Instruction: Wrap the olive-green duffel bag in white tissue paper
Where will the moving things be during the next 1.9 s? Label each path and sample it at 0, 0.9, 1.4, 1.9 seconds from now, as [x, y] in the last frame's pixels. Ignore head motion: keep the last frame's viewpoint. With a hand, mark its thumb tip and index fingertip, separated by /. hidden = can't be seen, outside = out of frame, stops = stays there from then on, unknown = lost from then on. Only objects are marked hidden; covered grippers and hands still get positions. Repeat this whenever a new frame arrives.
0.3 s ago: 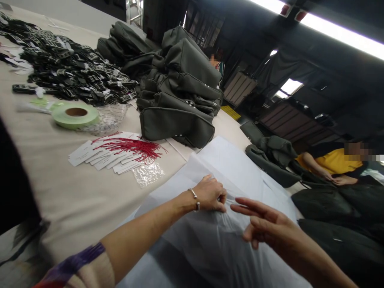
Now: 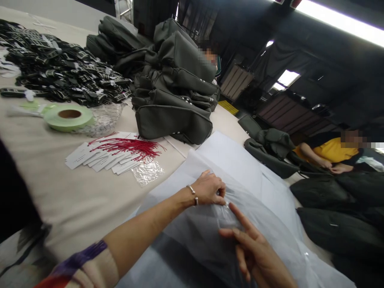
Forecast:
duffel bag wrapped in white tissue paper: [222, 232] [225, 245] [223, 245] [227, 242]
left hand: [226, 206]/[221, 199] [223, 213]/[226, 214] [215, 212]/[230, 210] [220, 218]/[229, 216]
right hand: [234, 227]/[233, 208] [231, 236]/[232, 207] [230, 228]/[229, 205] [248, 220]/[229, 205]

